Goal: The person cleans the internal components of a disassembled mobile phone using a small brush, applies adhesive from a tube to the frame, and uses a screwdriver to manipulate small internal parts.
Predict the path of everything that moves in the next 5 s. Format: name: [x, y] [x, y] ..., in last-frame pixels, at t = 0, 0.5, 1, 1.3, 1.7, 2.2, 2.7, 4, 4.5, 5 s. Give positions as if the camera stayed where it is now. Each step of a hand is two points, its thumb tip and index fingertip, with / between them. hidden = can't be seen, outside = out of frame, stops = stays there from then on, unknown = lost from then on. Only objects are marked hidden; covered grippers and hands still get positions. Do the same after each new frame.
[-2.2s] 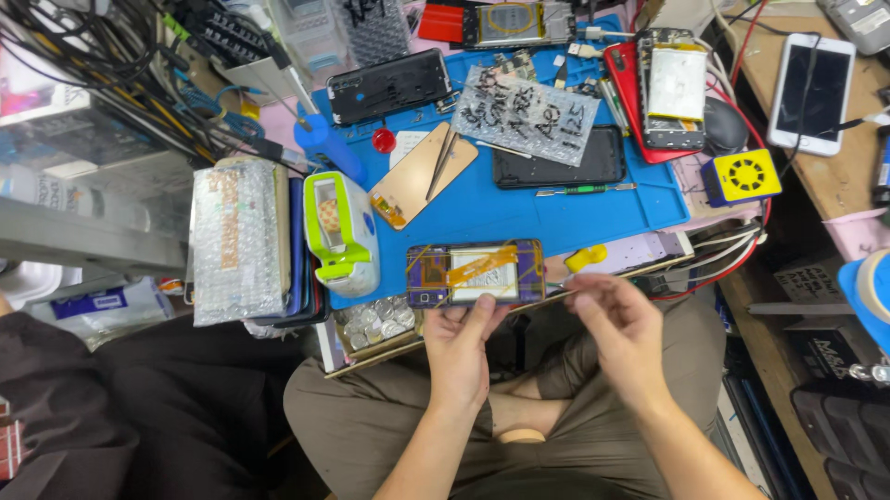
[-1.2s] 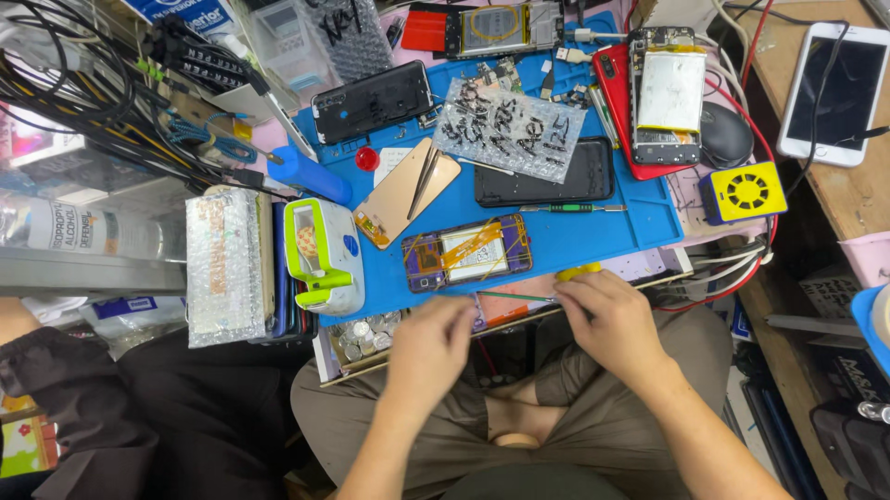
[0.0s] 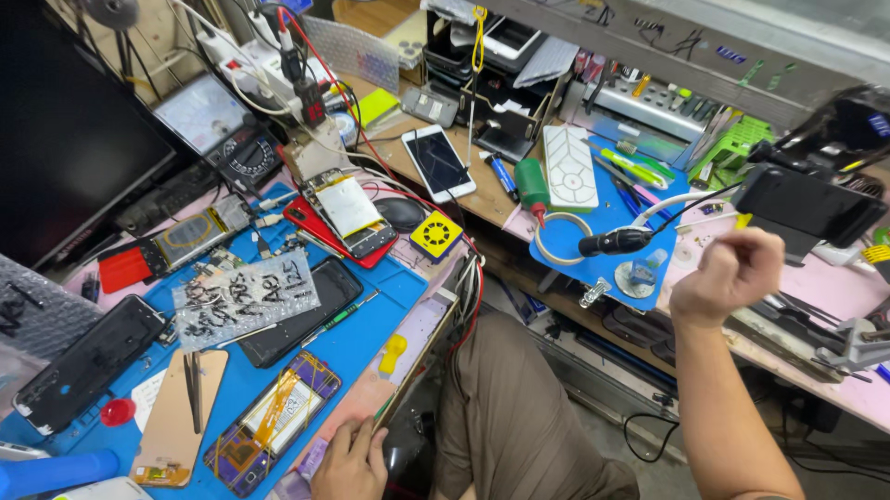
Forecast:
gold precision screwdriver: hidden hidden hidden [458, 373] [422, 398] [405, 438] [401, 417] outside [432, 474] [423, 435]
left hand: [381, 432]/[369, 419] [377, 446]/[364, 429] [390, 454]/[381, 433] [410, 477]/[399, 450] [394, 494]/[377, 478] [371, 475]/[366, 478] [349, 480]/[345, 481] outside [332, 491]/[357, 487] [393, 482]/[405, 452]
right hand: [724, 218]/[716, 224] [633, 85]/[642, 84] [618, 320]/[610, 312] [471, 357]/[451, 368] [434, 390]/[415, 398] [402, 442]/[397, 439] [408, 408]/[398, 408] outside [436, 492]/[400, 493] [447, 449]/[387, 451]

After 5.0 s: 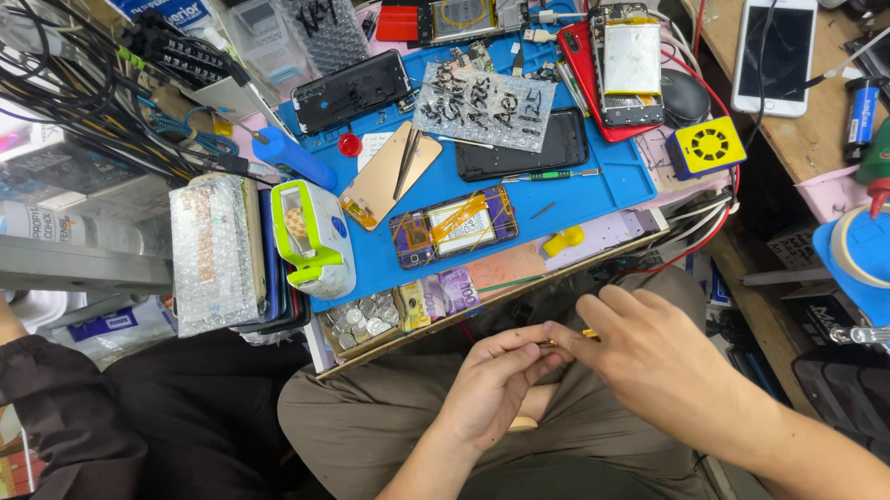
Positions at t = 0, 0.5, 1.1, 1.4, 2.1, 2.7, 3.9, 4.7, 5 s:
gold precision screwdriver: [590, 333] [593, 328] [599, 325] [579, 344] [617, 338] [634, 358] [610, 352] [635, 276] [622, 267]
left hand: [531, 346]/[556, 331] [532, 363]/[562, 336] [521, 352]/[545, 324] [526, 352]/[551, 323] [541, 360]/[551, 338] [528, 353]/[545, 330] [547, 375]/[577, 349] [537, 241]/[557, 239] [529, 205]/[537, 198]
right hand: [606, 362]/[547, 321] [615, 356]/[553, 322] [615, 345]/[568, 321] [615, 389]/[567, 341] [650, 354]/[602, 335] [635, 370]/[608, 347] [625, 365]/[599, 344] [628, 291]/[629, 267] [612, 276]/[611, 256]

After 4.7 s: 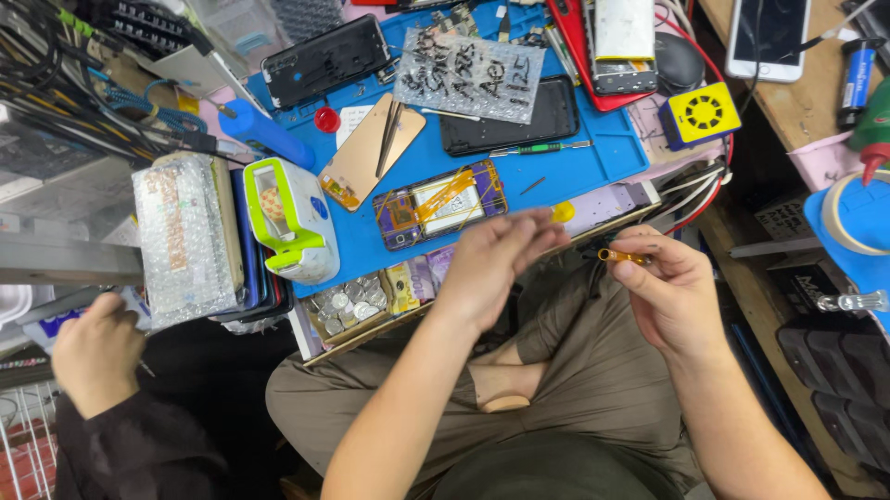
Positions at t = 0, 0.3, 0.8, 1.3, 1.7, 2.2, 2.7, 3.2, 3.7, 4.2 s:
gold precision screwdriver: [624, 257] [610, 246] [586, 237] [582, 247] [568, 241] [562, 239] [561, 239] [576, 234] [579, 269] [561, 271]
left hand: [524, 222]/[544, 219] [515, 183]/[523, 176] [572, 222]/[581, 210] [577, 228]/[592, 191] [538, 184]/[524, 179] [547, 211]/[548, 211] [502, 177]/[497, 168] [531, 192]/[529, 197] [546, 197]/[542, 196] [479, 210]/[503, 217]
right hand: [618, 272]/[618, 247] [600, 256]/[600, 235] [581, 247]/[578, 227] [571, 254]/[568, 235] [574, 250]/[568, 233] [572, 247]/[564, 234] [572, 246]/[565, 232] [577, 250]/[580, 220] [567, 284]/[568, 260] [546, 282]/[549, 255]

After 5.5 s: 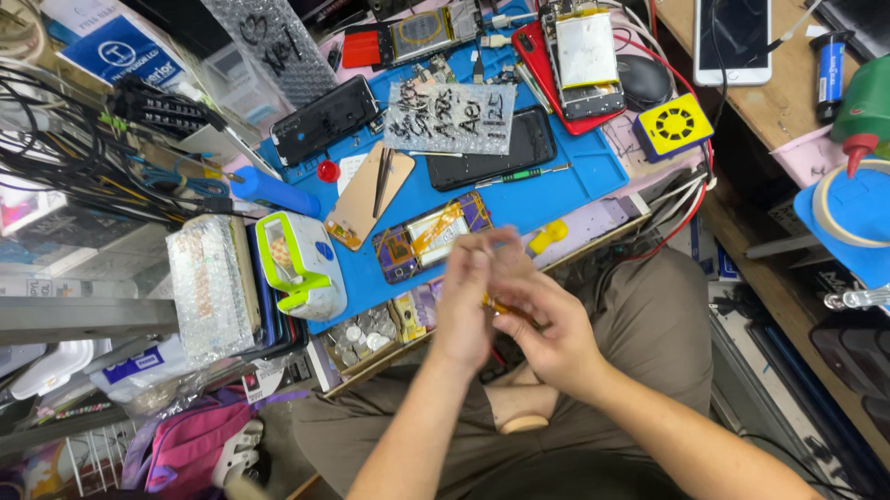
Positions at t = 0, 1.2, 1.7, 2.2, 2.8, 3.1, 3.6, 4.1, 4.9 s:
gold precision screwdriver: [515, 312] [547, 250] [544, 261] [537, 280] [585, 170] [572, 146] [573, 154] [512, 180] [501, 183]
small dark screwdriver bit: hidden hidden hidden hidden [530, 198] [528, 181] [526, 192] [473, 219] [457, 216]
left hand: [467, 246]/[480, 243] [499, 313]/[494, 304] [491, 307]/[479, 286] [486, 317]/[484, 292] [451, 285]/[448, 260] [493, 194]/[491, 194] [451, 201]/[447, 207] [457, 238]/[464, 238] [448, 230]/[457, 230]
right hand: [505, 311]/[499, 282] [545, 258]/[577, 199] [542, 267]/[574, 229] [533, 278]/[559, 259] [573, 172]/[617, 136] [564, 144]/[597, 101] [568, 150]/[595, 112] [507, 186]/[531, 137] [494, 192]/[516, 144]

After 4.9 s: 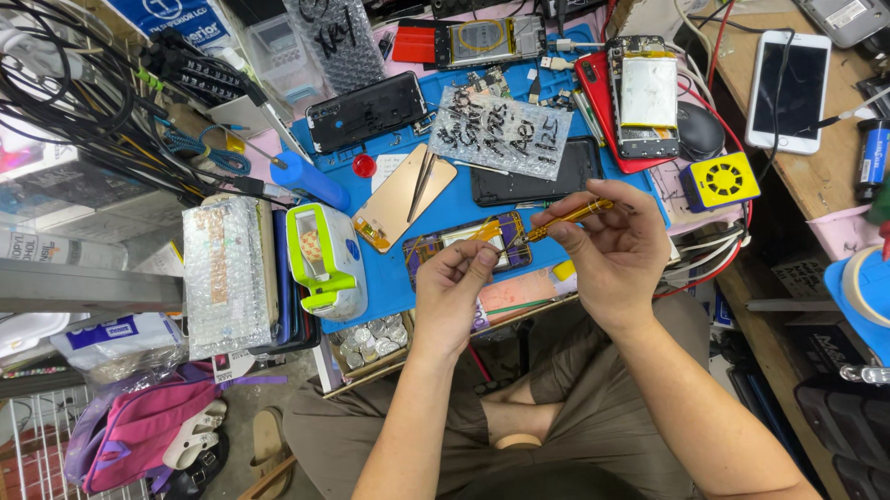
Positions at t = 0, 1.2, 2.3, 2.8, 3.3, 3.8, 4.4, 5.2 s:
gold precision screwdriver: [567, 219] [589, 210] [581, 243] [579, 240] [584, 244] [579, 249] [554, 205] hidden
small dark screwdriver bit: [515, 244] [526, 244] [517, 261] [523, 271] [522, 278] [518, 279] hidden hidden
left hand: [492, 253]/[498, 253] [505, 256]/[510, 254] [509, 261]/[513, 263] [512, 277]/[510, 273] [506, 281]/[510, 280] [506, 282]/[510, 283] [514, 240]/[518, 224] [480, 236]/[520, 211]
right hand: [557, 227]/[592, 183] [578, 213]/[620, 169] [570, 250]/[610, 218] [570, 245]/[601, 186] [576, 248]/[615, 184] [571, 253]/[605, 194] [544, 206]/[555, 167] [513, 202]/[510, 175]

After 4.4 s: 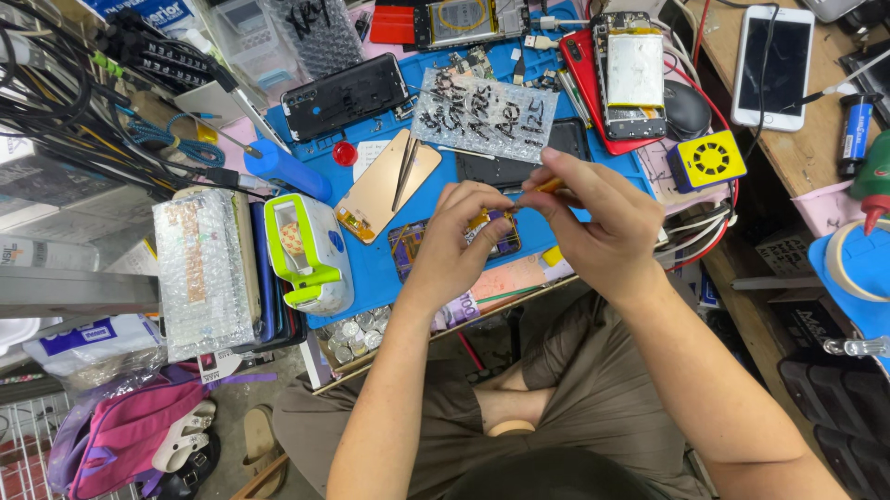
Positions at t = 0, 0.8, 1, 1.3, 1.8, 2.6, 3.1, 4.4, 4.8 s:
gold precision screwdriver: [545, 189] hidden hidden hidden hidden hidden [595, 157] [546, 207] [548, 190]
left hand: [505, 227]/[508, 210] [469, 224]/[509, 197] [482, 214]/[504, 186] [527, 182]/[499, 143] [505, 268]/[479, 204] [505, 277]/[479, 202] [503, 278]/[477, 205] [503, 225]/[500, 218] [486, 212]/[488, 210]
right hand: [535, 190]/[546, 150] [503, 188]/[499, 160] [502, 185]/[495, 156] [492, 164]/[491, 142] [495, 177]/[496, 160] [501, 186]/[497, 170] [579, 165]/[580, 149] [534, 223]/[525, 192] [534, 204]/[534, 177]

